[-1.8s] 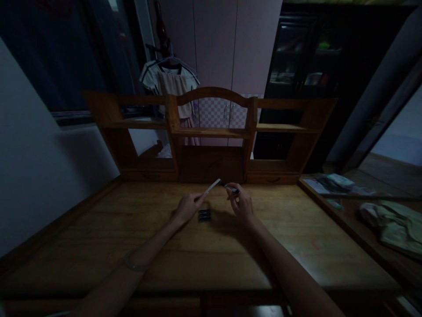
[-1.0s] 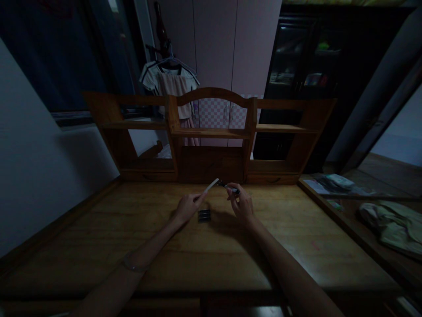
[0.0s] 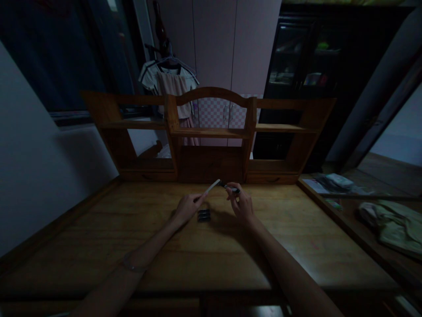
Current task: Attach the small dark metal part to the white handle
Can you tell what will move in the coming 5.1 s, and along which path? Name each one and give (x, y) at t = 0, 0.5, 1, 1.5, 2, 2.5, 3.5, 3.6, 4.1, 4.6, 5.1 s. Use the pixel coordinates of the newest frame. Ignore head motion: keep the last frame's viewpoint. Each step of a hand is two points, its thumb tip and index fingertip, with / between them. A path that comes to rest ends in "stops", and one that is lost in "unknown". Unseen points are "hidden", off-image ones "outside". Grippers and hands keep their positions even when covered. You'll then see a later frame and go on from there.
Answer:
left hand: (206, 195)/(207, 198) (206, 195)/(206, 197) (206, 195)/(206, 197) (206, 196)/(208, 197) (205, 194)/(207, 199) (206, 195)/(207, 203) (207, 194)/(201, 206) stops

